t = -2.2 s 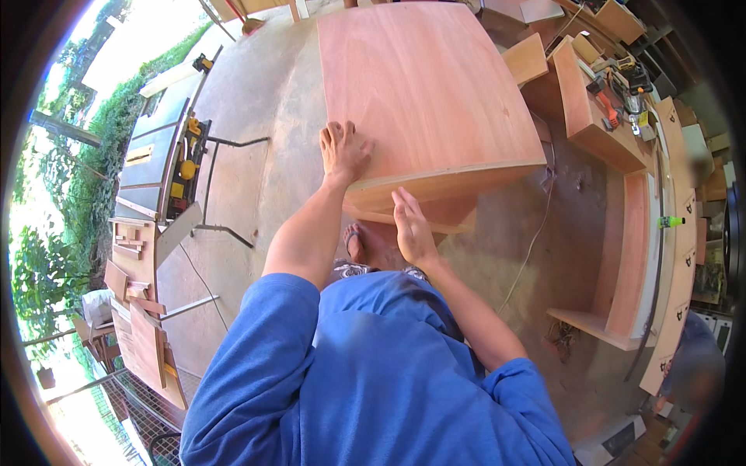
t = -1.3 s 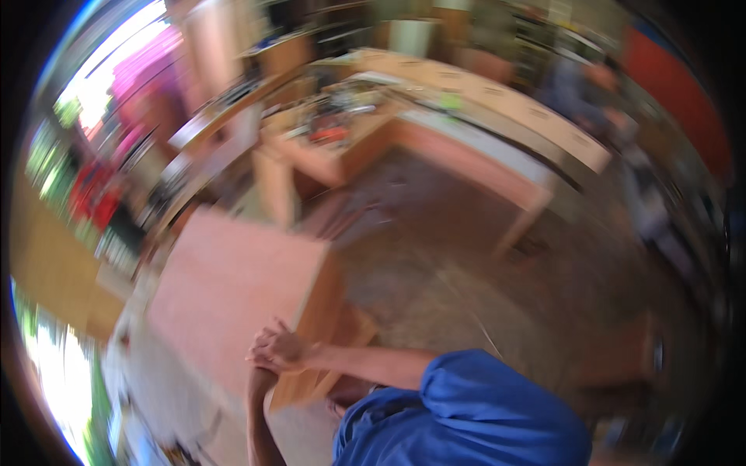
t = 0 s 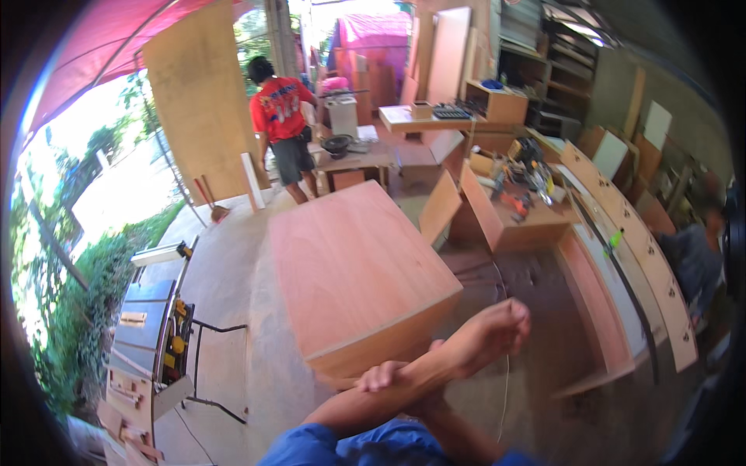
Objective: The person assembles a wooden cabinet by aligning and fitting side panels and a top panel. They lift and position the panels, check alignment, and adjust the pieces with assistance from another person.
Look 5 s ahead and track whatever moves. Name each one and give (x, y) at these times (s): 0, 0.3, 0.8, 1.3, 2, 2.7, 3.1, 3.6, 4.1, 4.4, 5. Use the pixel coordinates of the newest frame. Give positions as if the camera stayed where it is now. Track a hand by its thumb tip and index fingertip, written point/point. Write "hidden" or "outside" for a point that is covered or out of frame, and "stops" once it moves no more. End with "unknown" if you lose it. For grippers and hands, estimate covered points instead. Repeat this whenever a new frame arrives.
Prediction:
left hand: (520, 313)/(522, 322) (429, 346)/(440, 347) (347, 378)/(352, 357) (471, 380)/(462, 382) (387, 407)/(399, 374) (348, 338)/(335, 315) (350, 337)/(338, 315) (344, 335)/(332, 313) (342, 329)/(321, 318) stops
right hand: (435, 339)/(383, 381) (435, 329)/(386, 335) (407, 339)/(352, 343) (355, 382)/(310, 395) (457, 320)/(414, 308) (405, 291)/(421, 273) (408, 293)/(424, 273) (418, 282)/(431, 264) (432, 264)/(448, 268) stops

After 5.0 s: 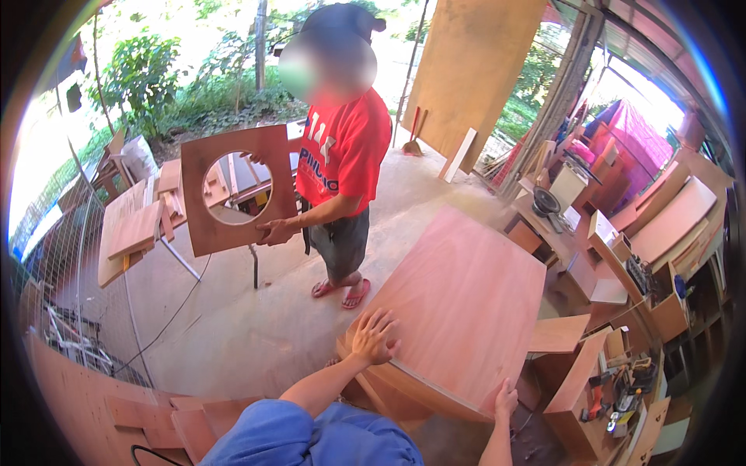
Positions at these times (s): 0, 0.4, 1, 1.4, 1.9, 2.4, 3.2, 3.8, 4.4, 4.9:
left hand: (398, 341)/(398, 321) (397, 340)/(397, 321) (394, 336)/(394, 322) (380, 327)/(384, 315) (384, 323)/(384, 311) (376, 328)/(380, 311) (382, 341)/(387, 324) (386, 339)/(390, 322) stops
right hand: (508, 379)/(511, 391) (506, 388)/(511, 400) (496, 383)/(494, 395) (498, 383)/(498, 394) (497, 381)/(496, 392) (498, 384)/(493, 395) (497, 391)/(496, 405) stops

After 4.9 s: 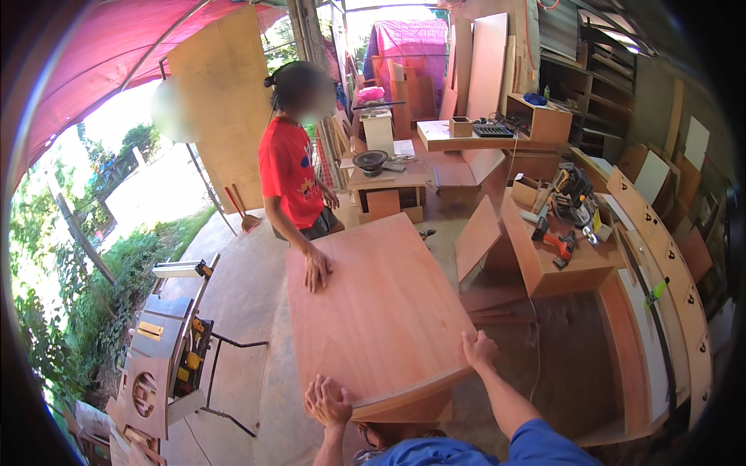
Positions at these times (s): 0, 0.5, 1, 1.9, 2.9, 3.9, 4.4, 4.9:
left hand: (342, 392)/(330, 381) (340, 393)/(328, 380) (337, 392)/(325, 380) (338, 392)/(326, 380) (339, 392)/(327, 380) (342, 389)/(329, 379) (346, 383)/(324, 370) (343, 421)/(329, 402)

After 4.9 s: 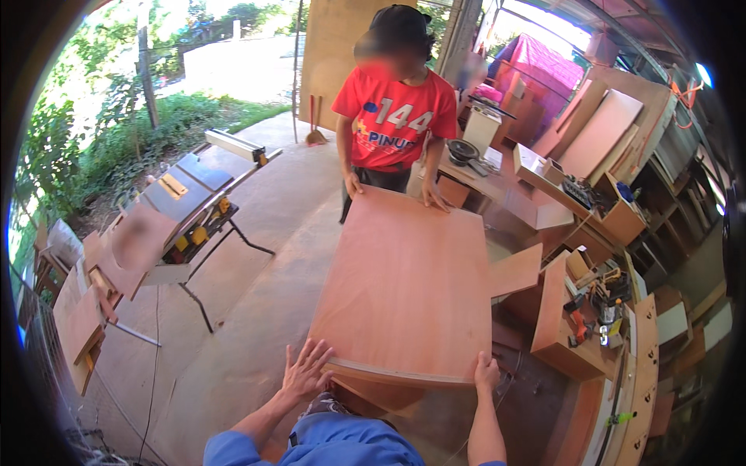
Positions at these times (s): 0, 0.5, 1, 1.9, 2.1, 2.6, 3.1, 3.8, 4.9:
large open plywood cabinet box: (408, 285) (408, 285) (408, 286) (409, 293) (410, 291) (411, 288) (411, 286) (419, 297) (408, 308)
left hand: (332, 374)/(328, 349) (315, 334)/(311, 331) (332, 340)/(313, 332) (329, 325)/(311, 343) (327, 322)/(311, 336) (351, 332)/(338, 306) (352, 330)/(338, 305) (360, 326)/(353, 300) (346, 342)/(324, 316)
right hand: (482, 352)/(487, 362) (488, 353)/(492, 364) (492, 352)/(496, 364) (490, 351)/(490, 364) (489, 351)/(489, 363) (487, 353)/(486, 365) (486, 352)/(486, 366) (464, 347)/(472, 350) (478, 369)/(466, 368)

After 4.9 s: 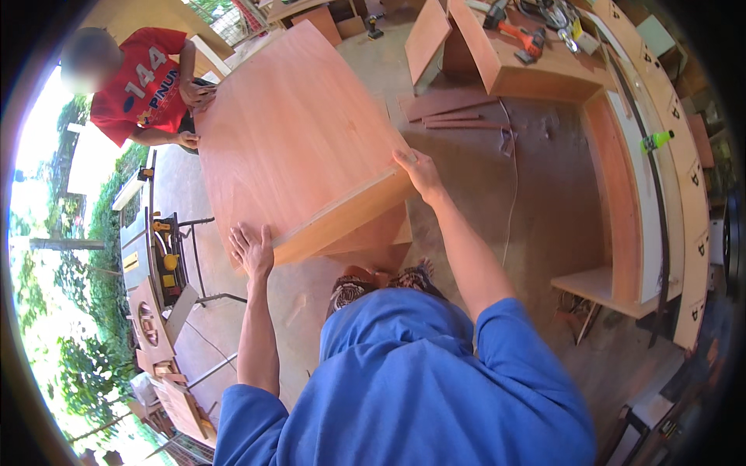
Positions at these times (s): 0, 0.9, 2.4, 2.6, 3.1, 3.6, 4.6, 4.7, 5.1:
large open plywood cabinet box: (301, 149) (293, 143) (319, 126) (312, 125) (273, 151) (260, 161) (399, 185) (404, 190) (399, 193)
left hand: (264, 230)/(238, 226) (269, 255)/(283, 262) (318, 207)/(329, 219) (308, 213)/(320, 224) (258, 288)/(276, 292) (277, 309)/(239, 296) (359, 208)/(353, 195) (375, 204)/(371, 190) (396, 209)/(393, 194)
right hand: (392, 153)/(391, 159) (403, 149)/(407, 156) (404, 150)/(420, 143) (414, 150)/(425, 143) (417, 136)/(436, 145) (406, 156)/(409, 172) (438, 233)/(430, 241) (447, 245)/(437, 253) (438, 250)/(435, 259)

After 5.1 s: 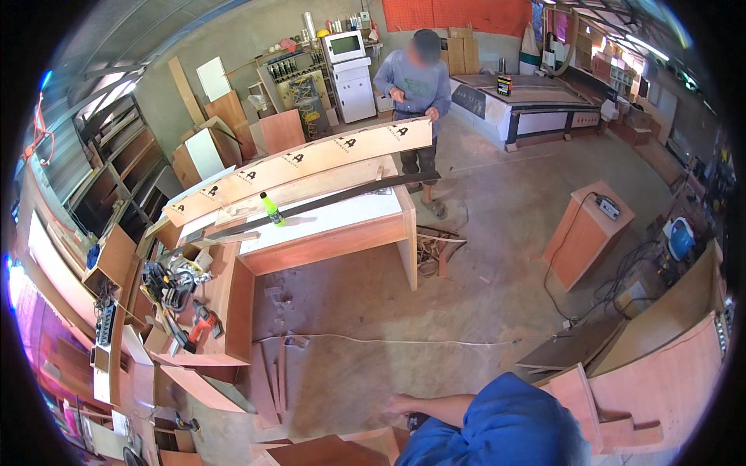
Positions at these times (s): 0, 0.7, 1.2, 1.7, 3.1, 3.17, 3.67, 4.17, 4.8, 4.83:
large open plywood cabinet box: (321, 454) outside outside outside outside outside outside outside outside outside
left hand: (332, 458)/(323, 458) outside outside outside outside outside outside outside stops
right hand: (383, 413)/(393, 414) outside outside outside outside outside outside outside outside outside

